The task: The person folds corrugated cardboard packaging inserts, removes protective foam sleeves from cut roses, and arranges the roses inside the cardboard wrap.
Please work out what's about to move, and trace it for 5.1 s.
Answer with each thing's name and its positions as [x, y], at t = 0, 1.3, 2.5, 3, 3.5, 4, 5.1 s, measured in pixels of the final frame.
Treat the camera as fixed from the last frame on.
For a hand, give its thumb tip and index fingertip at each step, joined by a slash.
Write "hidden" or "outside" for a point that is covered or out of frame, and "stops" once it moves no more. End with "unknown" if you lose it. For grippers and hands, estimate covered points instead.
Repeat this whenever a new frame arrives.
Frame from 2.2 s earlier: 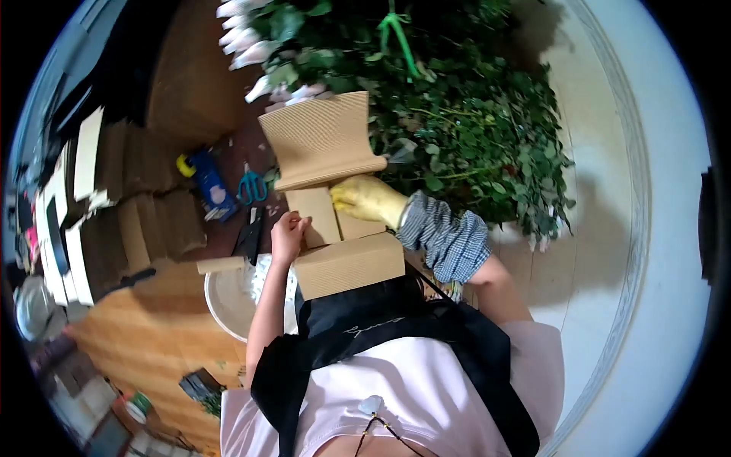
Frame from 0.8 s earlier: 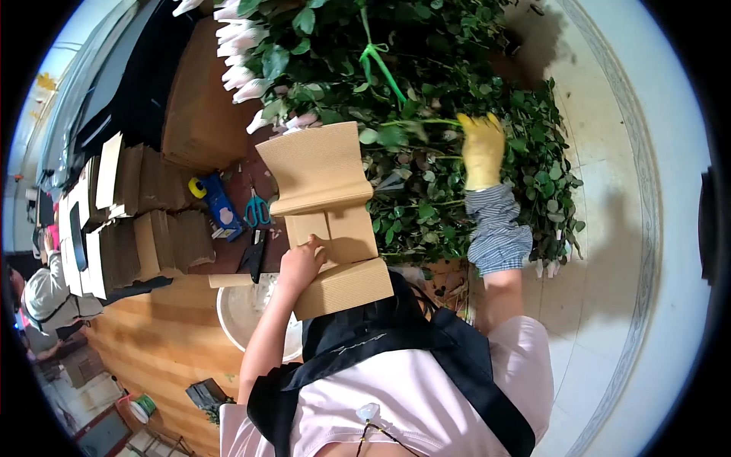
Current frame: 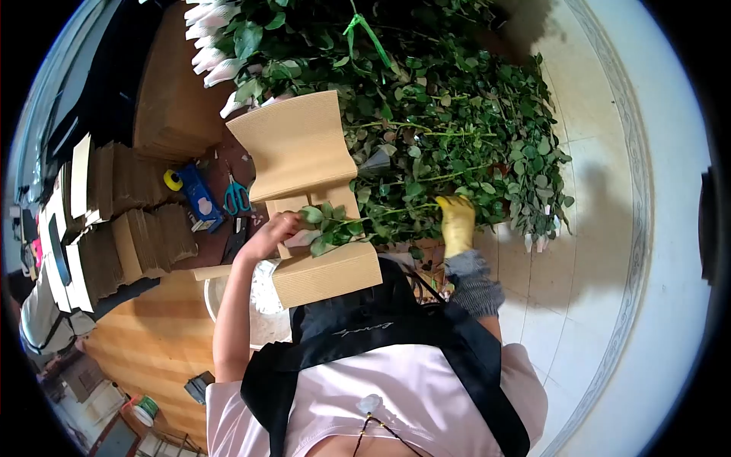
long-stemmed pink rose: [377, 216] [359, 229] [359, 229] [359, 229] [359, 229] hidden hidden
long-stemmed pink rose: hidden [390, 202] [366, 208] [363, 207] [372, 200] [361, 219] [374, 221]
long-stemmed pink rose: hidden hidden hidden hidden hidden [412, 132] [432, 139]
left hand: [292, 221]/[300, 221] [304, 236]/[300, 223] [300, 236]/[299, 222] [300, 238]/[300, 223] [301, 237]/[299, 220] [308, 241]/[302, 214] [305, 242]/[302, 219]
right hand: [452, 206]/[442, 200] [474, 202]/[467, 190] [425, 206]/[419, 190] [398, 205]/[391, 188] [436, 194]/[423, 192] [400, 219]/[398, 211] [506, 174]/[506, 166]

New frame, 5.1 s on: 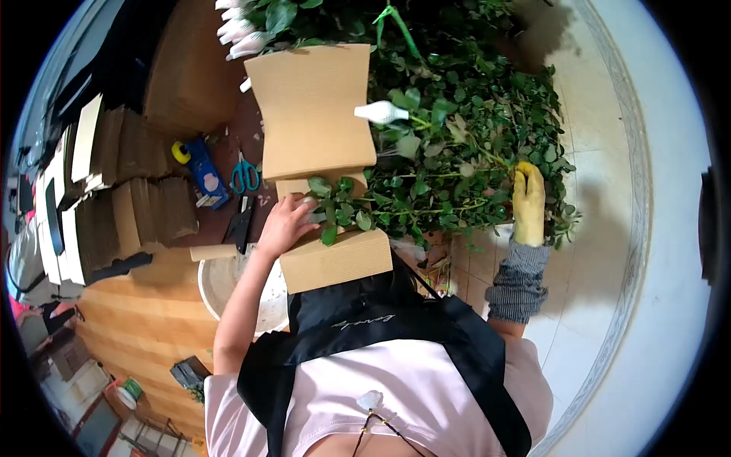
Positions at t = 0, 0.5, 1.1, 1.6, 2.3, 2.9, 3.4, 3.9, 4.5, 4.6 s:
long-stemmed pink rose: [448, 135] [369, 194] [375, 199] [375, 205] [375, 205] hidden hidden hidden hidden hidden
long-stemmed pink rose: hidden hidden hidden hidden [405, 106] [445, 150] [374, 191] [374, 188] hidden hidden
right hand: [517, 174]/[518, 166] [435, 195]/[434, 189] [420, 189]/[418, 176] [417, 118]/[415, 113] [402, 123]/[400, 124] [488, 173]/[486, 162] [409, 195]/[409, 196] [432, 124]/[431, 112] [471, 15]/[490, 1] outside

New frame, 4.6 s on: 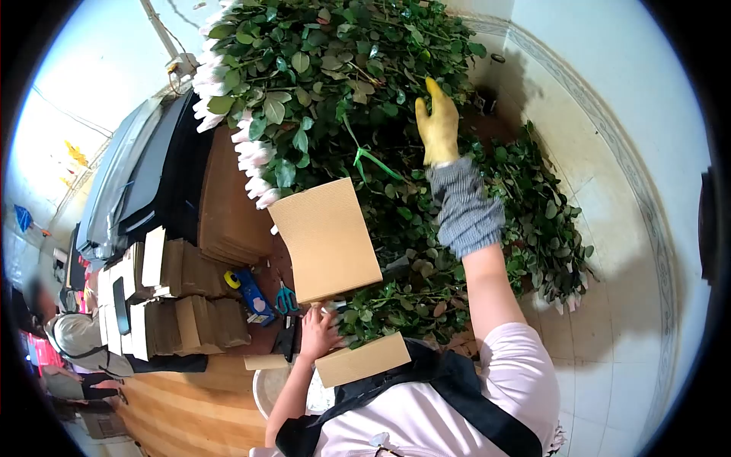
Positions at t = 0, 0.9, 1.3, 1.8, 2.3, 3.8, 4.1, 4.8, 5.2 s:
long-stemmed pink rose: hidden hidden outside outside [380, 294] hidden hidden hidden hidden
white foam net sleeve: hidden hidden hidden hidden [342, 328] [310, 328] [314, 332] hidden hidden
white foam net sleeve: hidden hidden hidden hidden hidden [334, 317] [334, 317] [323, 310] [323, 334]
left hand: [339, 337]/[334, 313] [337, 337]/[332, 313] [338, 336]/[334, 312] [336, 334]/[332, 311] [339, 334]/[331, 315] [298, 329]/[302, 331] [313, 320]/[309, 326] [327, 308]/[321, 310] [307, 315]/[314, 318]
right hand: [418, 100]/[428, 81] [392, 27]/[400, 9] outside [421, 15]/[414, 4] [424, 294]/[418, 285] [359, 326]/[362, 321] [346, 317]/[350, 310] [356, 308]/[363, 311] [352, 304]/[360, 303]

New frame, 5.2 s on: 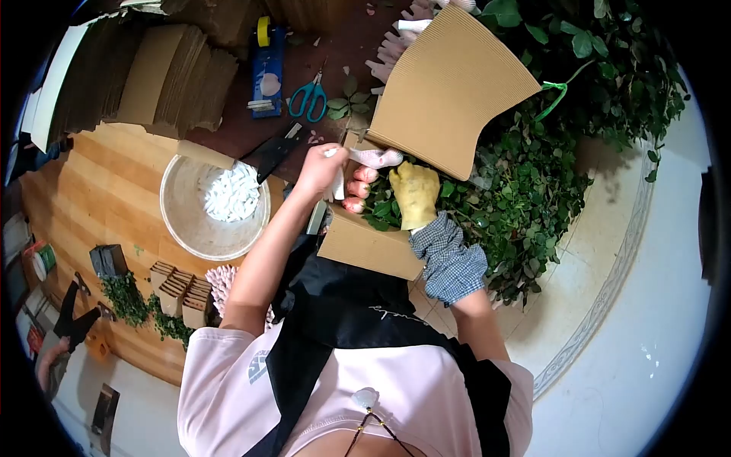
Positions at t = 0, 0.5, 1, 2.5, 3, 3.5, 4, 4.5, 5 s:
white foam net sleeve: [367, 158] [377, 165] [337, 184] hidden hidden hidden hidden hidden hidden
left hand: [338, 147]/[341, 155] [370, 151]/[359, 152] [330, 163]/[325, 167] [341, 178]/[342, 174] [353, 186]/[352, 177] [361, 199]/[358, 188] [370, 169]/[361, 143] [365, 171]/[359, 150] [353, 156]/[350, 151]
right hand: [393, 170]/[403, 176] [394, 174]/[402, 179] [392, 170]/[402, 174] [367, 208]/[379, 197] [367, 206]/[376, 196] [382, 179]/[391, 175] [383, 179]/[395, 172] [385, 172]/[387, 162] [381, 169]/[388, 159]

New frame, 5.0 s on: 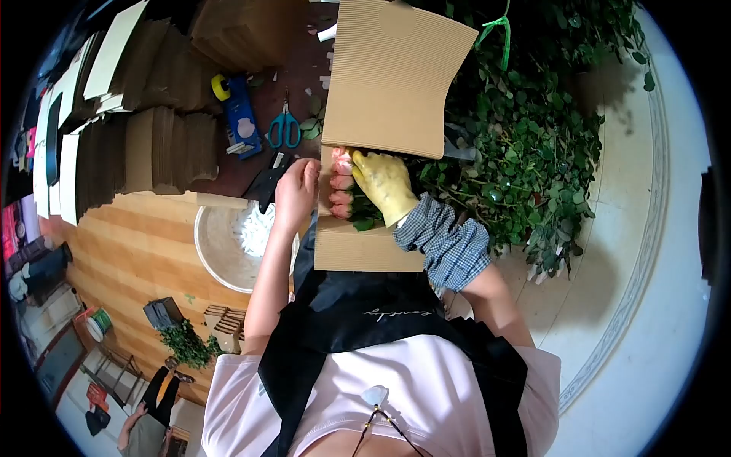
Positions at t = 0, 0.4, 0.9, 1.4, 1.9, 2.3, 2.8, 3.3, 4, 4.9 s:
large corrugated cardboard wrap: [383, 150] [380, 150] [382, 191] [372, 173] [374, 173] [373, 174] [373, 171] [369, 166] [369, 163] [379, 166]
small cardboard insert: hidden hidden hidden [158, 153] [193, 165] [324, 190] [333, 182] [340, 179] [335, 173] [344, 174]
left hand: [322, 167]/[321, 164] [363, 203]/[352, 186] [373, 207]/[372, 190] [152, 157]/[125, 150] [184, 180]/[178, 171] [309, 172]/[308, 182] [326, 184]/[324, 185] [354, 215]/[345, 214] [357, 211]/[346, 202] [355, 203]/[349, 185]
right hand: [357, 171]/[361, 160] [429, 133]/[449, 103] [408, 164]/[385, 147] [368, 207]/[357, 165] [367, 206]/[359, 164] [374, 195]/[377, 183] [369, 193]/[368, 177] [345, 202]/[347, 159] [365, 167]/[362, 146] unknown

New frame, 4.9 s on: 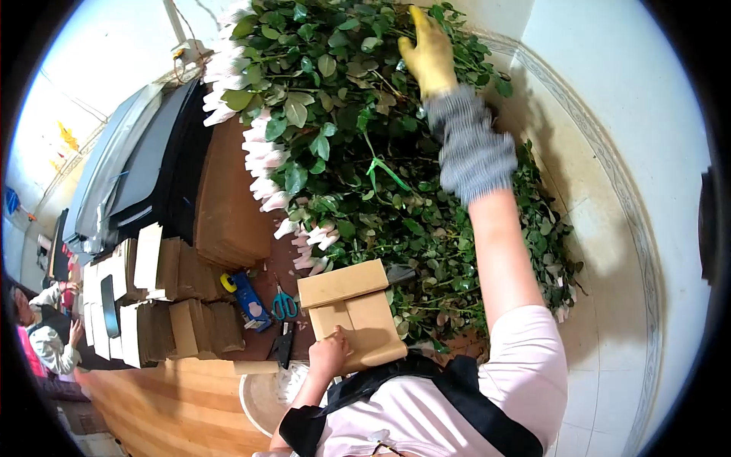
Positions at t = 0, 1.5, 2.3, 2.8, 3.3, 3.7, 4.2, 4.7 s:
small bunch of sleeved roses: [337, 29] [402, 156] [351, 234] [372, 234] stops
rose with white foam sleeve: hidden hidden hidden hidden [366, 212] [387, 324] [386, 332] [388, 334]
left hand: [345, 341]/[337, 330] [349, 341]/[338, 331] [348, 342]/[339, 333] [347, 342]/[338, 334] [348, 341]/[341, 334] [331, 329]/[337, 325] [347, 352]/[347, 343] [351, 351]/[357, 327]
right hand: [403, 48]/[411, 22] [499, 202]/[498, 188] [396, 245]/[399, 223] [402, 253]/[398, 245] [440, 216]/[427, 203] [435, 312]/[429, 308] [427, 320]/[423, 312] [418, 272]/[413, 263]

